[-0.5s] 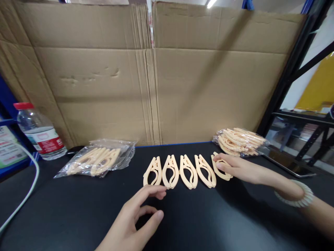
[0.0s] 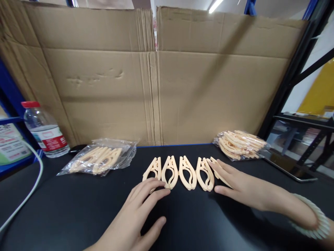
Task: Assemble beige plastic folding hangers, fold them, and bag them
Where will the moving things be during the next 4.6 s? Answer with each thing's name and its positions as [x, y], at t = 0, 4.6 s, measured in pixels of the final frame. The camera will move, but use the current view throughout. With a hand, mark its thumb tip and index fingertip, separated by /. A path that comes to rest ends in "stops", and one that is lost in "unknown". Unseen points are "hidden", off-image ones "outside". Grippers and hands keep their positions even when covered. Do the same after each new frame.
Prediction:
beige folding hanger: [218, 169] [208, 153]
beige folding hanger: [205, 174] [193, 153]
beige folding hanger: [170, 172] [167, 154]
beige folding hanger: [152, 172] [153, 156]
left hand: [159, 213]/[172, 193] [120, 163]/[128, 161]
right hand: [214, 187]/[209, 163] outside

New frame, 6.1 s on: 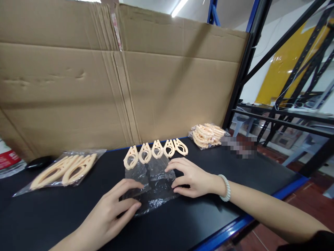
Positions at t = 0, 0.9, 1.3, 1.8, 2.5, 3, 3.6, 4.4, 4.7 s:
beige folding hanger: [181, 147] [180, 148] [185, 154] [183, 157] [161, 202] [161, 188] [168, 177] [162, 178] [162, 178]
beige folding hanger: [169, 149] [169, 149] [169, 149] [169, 149] [169, 149] [169, 149] [169, 149] [174, 150] [179, 153]
clear plastic bag: [152, 184] [150, 181] [151, 182] [151, 182] [154, 184] [152, 185] [155, 192] [155, 195] [152, 194]
left hand: [135, 202]/[141, 209] [131, 205]/[147, 202] [130, 205]/[148, 202] [133, 206]/[149, 200] [132, 211]/[151, 198] [133, 211]/[151, 199] [135, 224]/[155, 210] [134, 230]/[152, 214] [135, 229]/[151, 211]
right hand: [176, 191]/[175, 190] [183, 160]/[176, 156] [199, 155]/[178, 149] [193, 159]/[186, 154] [180, 201]/[170, 201] [174, 203]/[163, 205] [170, 200]/[175, 208] [179, 149]/[171, 148] [187, 149]/[179, 151]

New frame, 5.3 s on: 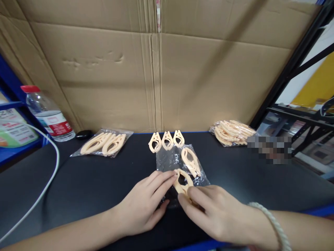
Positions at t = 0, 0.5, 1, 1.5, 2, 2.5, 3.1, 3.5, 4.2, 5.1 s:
beige folding hanger: [184, 184] [168, 173] [167, 171] [169, 169] [168, 164] [168, 164] hidden hidden hidden hidden
beige folding hanger: [178, 139] [178, 139] [184, 141] [206, 131] [208, 201] [182, 180] [169, 162] stops
beige folding hanger: [167, 141] [167, 141] [167, 141] [167, 141] [167, 141] [167, 141] [167, 141] [169, 142] [206, 177] [190, 157]
clear plastic bag: [178, 171] [183, 177] [182, 177] [183, 175] [184, 174] [183, 169] [182, 175] [181, 174] stops
left hand: [164, 198]/[178, 178] [164, 199]/[178, 186] [165, 200]/[173, 194] [168, 202]/[179, 189] [167, 199]/[179, 179] [167, 199]/[177, 173] [168, 200]/[178, 181] [166, 205]/[179, 186] [166, 200]/[179, 180] [166, 201]/[179, 180]
right hand: [192, 206]/[180, 199] [188, 151]/[183, 152] [188, 139]/[182, 138] [215, 132]/[210, 129] [245, 226]/[217, 212] [191, 212]/[176, 196] [186, 153]/[179, 157] [174, 139]/[166, 139] [235, 184]/[226, 182] [199, 170]/[197, 175]

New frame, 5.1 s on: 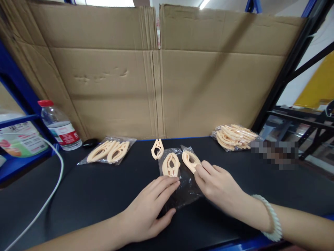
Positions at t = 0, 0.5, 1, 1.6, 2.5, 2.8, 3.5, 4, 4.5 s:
beige folding hanger: [158, 149] [157, 151] [169, 160] [193, 180] [170, 168] [170, 168] [170, 167] hidden hidden
clear plastic bag: [183, 178] [184, 179] [182, 179] [184, 177] [186, 178] [184, 168] [183, 168] [186, 166] [190, 154]
left hand: [170, 208]/[182, 186] [170, 211]/[182, 188] [169, 211]/[183, 188] [168, 205]/[182, 180] [166, 205]/[177, 194] [166, 190]/[170, 192] [169, 175]/[162, 173] [179, 170]/[189, 154] [182, 144]/[187, 137]
right hand: [202, 176]/[200, 180] [171, 145]/[160, 149] unknown

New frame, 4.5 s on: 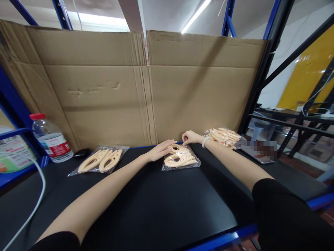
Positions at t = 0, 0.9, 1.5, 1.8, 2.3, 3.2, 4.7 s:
clear plastic bag: [180, 158] [187, 157] [197, 150] [200, 147] [196, 149] stops
clear plastic bag: [100, 160] [100, 160] [100, 160] [100, 160] [100, 160] [153, 189] [155, 185]
stack of beige folded hangers: [91, 160] [91, 160] [91, 160] [91, 160] [91, 160] [155, 176] [153, 174]
stack of beige folded hangers: [111, 160] [111, 160] [111, 160] [111, 160] [111, 160] [147, 198] [140, 194]
left hand: [172, 149]/[177, 143] [168, 159]/[174, 154] [189, 163]/[195, 158] [197, 157]/[202, 153] [163, 161]/[166, 150] [152, 182]/[157, 171] [138, 167]/[138, 172]
right hand: [180, 141]/[181, 140] [176, 177]/[174, 167] [211, 164]/[211, 162] [216, 157]/[215, 157] [211, 155]/[206, 151] [185, 185]/[164, 188] [158, 190]/[145, 177]

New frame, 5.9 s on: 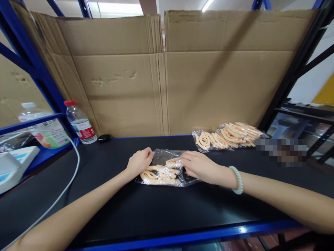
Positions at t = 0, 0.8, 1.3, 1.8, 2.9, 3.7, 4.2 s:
clear plastic bag: [165, 169] [165, 166] [164, 166] [164, 166] [164, 165] [164, 162] [141, 149]
stack of beige folded hangers: [178, 163] [241, 145] [213, 165] [208, 155] stops
stack of beige folded hangers: [159, 177] [159, 177] [159, 177] [159, 177] [151, 170] [154, 165] [180, 138]
left hand: [152, 153]/[151, 157] [150, 151]/[149, 157] [150, 150]/[149, 155] [149, 149]/[148, 155] [147, 148]/[147, 154] [145, 146]/[146, 152] [132, 137]/[129, 144]
right hand: [185, 168]/[179, 167] [255, 160]/[247, 147] [221, 174]/[206, 166] [187, 166]/[180, 174] [160, 178]/[158, 171] [161, 160]/[156, 155] [190, 133]/[183, 128]

